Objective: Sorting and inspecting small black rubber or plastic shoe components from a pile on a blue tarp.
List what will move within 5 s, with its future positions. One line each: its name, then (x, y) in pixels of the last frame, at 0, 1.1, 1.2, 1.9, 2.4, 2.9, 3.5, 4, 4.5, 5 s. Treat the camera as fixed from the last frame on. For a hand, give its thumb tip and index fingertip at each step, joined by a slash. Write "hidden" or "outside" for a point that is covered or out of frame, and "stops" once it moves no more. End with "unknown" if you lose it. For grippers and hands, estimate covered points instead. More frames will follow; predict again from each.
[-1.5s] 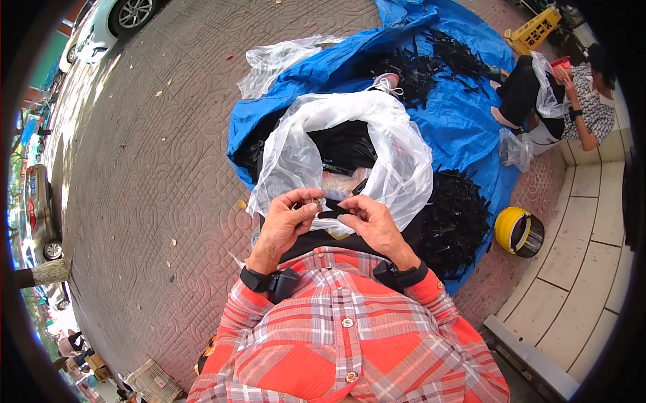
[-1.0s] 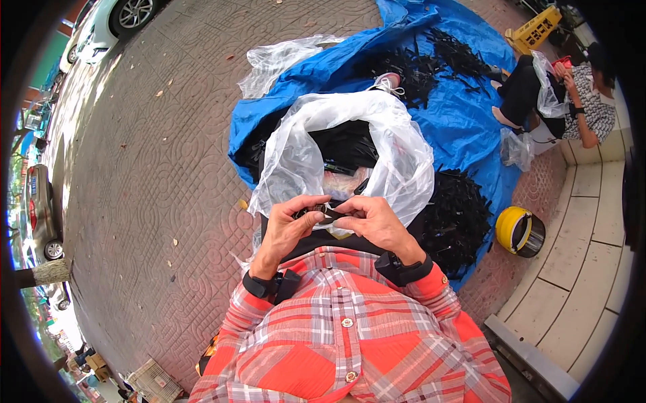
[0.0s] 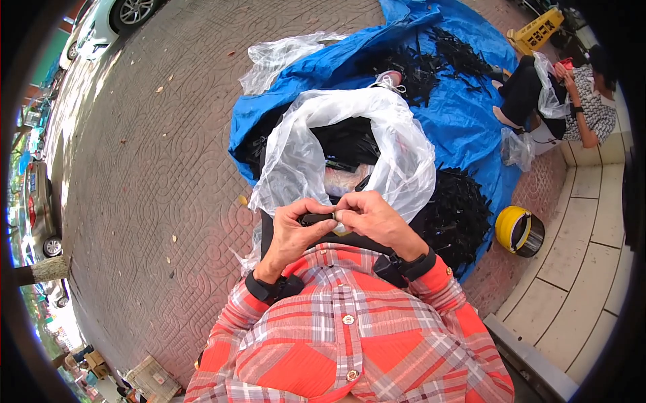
black strap piece with metal buckle: (317, 218) (316, 200) (316, 199) (314, 202) (312, 205) (309, 201) (313, 202) stops
thin black strap: (338, 216) (348, 186) (349, 186) (344, 190) (348, 194) (327, 192) (333, 193) (338, 201) (338, 209) (337, 207)
left hand: (335, 223)/(335, 213) (329, 195)/(331, 190) (329, 195)/(331, 189) (326, 197)/(330, 193) (330, 198)/(332, 195) (309, 194)/(320, 183) (317, 202)/(323, 193) (314, 202)/(320, 196) (325, 212)/(328, 198) (330, 215)/(332, 200)
right hand: (339, 216)/(337, 220) (335, 184)/(336, 195) (336, 184)/(336, 194) (343, 181)/(340, 195) (333, 192)/(337, 197) (334, 218)/(327, 193) (337, 221)/(330, 206) (338, 208)/(336, 195) (340, 210)/(337, 203) (344, 206)/(338, 188)

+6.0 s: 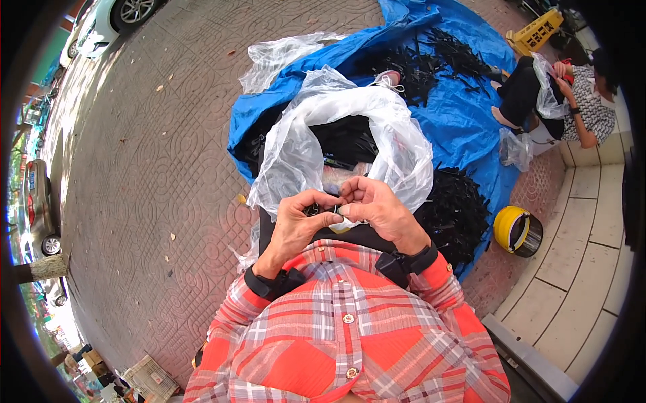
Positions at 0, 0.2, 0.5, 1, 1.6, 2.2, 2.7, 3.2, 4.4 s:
black strap piece with metal buckle: (319, 210) (317, 212) (304, 201) (315, 216) (322, 211) (296, 203) hidden hidden hidden
thin black strap: (338, 209) (337, 210) (334, 212) (345, 202) (344, 208) (313, 200) hidden hidden hidden
black strap piece with metal buckle: hidden hidden hidden hidden hidden hidden hidden (222, 182) (302, 205)
thin black strap: hidden hidden hidden hidden hidden hidden hidden (354, 180) (333, 197)
left hand: (339, 217)/(337, 206) (339, 222)/(337, 210) (322, 201)/(324, 195) (322, 194)/(334, 209) (328, 205)/(328, 212) (290, 200)/(293, 195) (225, 147)/(232, 147) (214, 166)/(228, 163) (308, 197)/(315, 191)
right hand: (343, 205)/(339, 193) (337, 205)/(335, 197) (340, 203)/(342, 216) (334, 202)/(341, 207) (337, 215)/(335, 211) (336, 191)/(335, 185) (361, 186)/(358, 182) (347, 153)/(343, 155) (343, 208)/(339, 198)

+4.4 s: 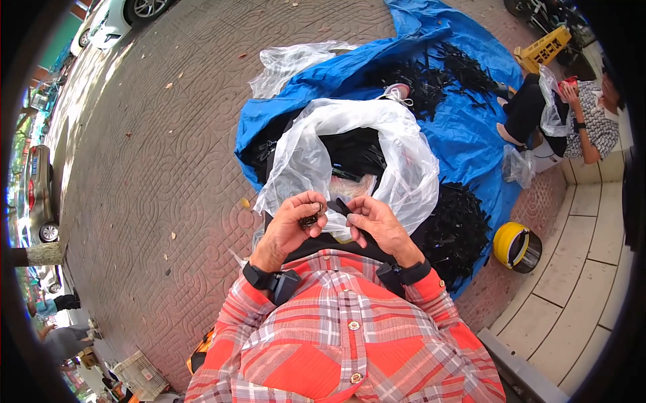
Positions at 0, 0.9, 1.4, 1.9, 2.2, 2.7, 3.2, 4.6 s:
black strap piece with metal buckle: (311, 215) (316, 212) (316, 221) (318, 228) (317, 215) (311, 214) (315, 210) (312, 209)
thin black strap: (341, 208) (339, 222) (337, 225) (338, 227) (339, 219) (341, 206) (354, 203) hidden
left hand: (317, 207)/(324, 201) (324, 217)/(328, 205) (328, 230)/(329, 218) (334, 234)/(334, 222) (333, 215)/(330, 208) (330, 212)/(327, 205) (334, 206)/(333, 202) (334, 204)/(334, 201)
right hand: (350, 219)/(346, 209) (347, 225)/(341, 223) (344, 227)/(339, 226) (339, 227)/(339, 231) (326, 219)/(337, 208) (332, 200)/(338, 205) (339, 198)/(340, 205) (330, 220)/(336, 209)

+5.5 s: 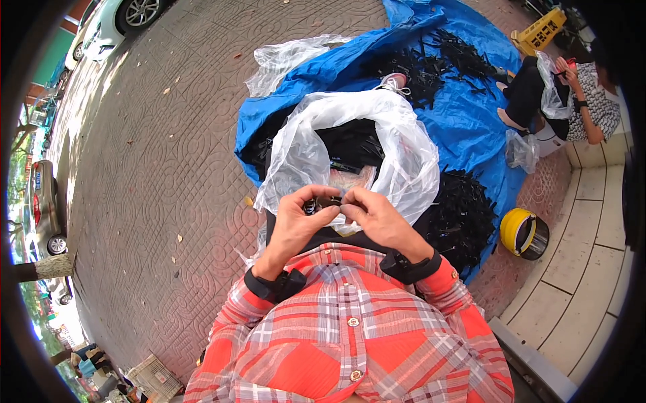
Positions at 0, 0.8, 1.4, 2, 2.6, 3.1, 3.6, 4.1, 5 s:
black strap piece with metal buckle: (321, 204) (326, 216) hidden hidden hidden hidden hidden hidden hidden
thin black strap: (343, 205) (355, 220) hidden hidden hidden hidden hidden hidden hidden
left hand: (333, 211)/(336, 198) (347, 223)/(345, 215) (362, 230)/(365, 221) (336, 177)/(345, 189) (340, 187)/(341, 187) (326, 192)/(323, 190) (210, 184)/(214, 188) (254, 159)/(255, 162) (315, 213)/(309, 219)
right hand: (346, 210)/(346, 207) (353, 206)/(355, 204) (365, 211)/(354, 216) (335, 191)/(353, 204) (339, 192)/(345, 201) (329, 190)/(331, 194) (363, 201)/(355, 195) (374, 218)/(365, 214) (346, 323)/(341, 307)

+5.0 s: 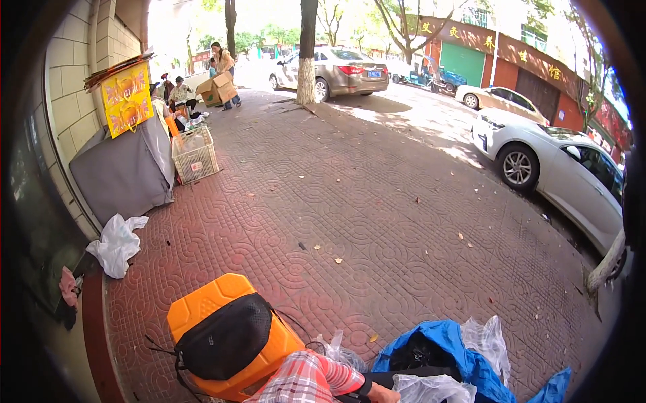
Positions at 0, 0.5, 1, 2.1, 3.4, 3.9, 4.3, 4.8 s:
left hand: outside/(379, 402) outside outside outside (420, 358)/(412, 364) (405, 349)/(402, 355) unknown
right hand: outside outside outside outside outside/(502, 402) outside outside outside

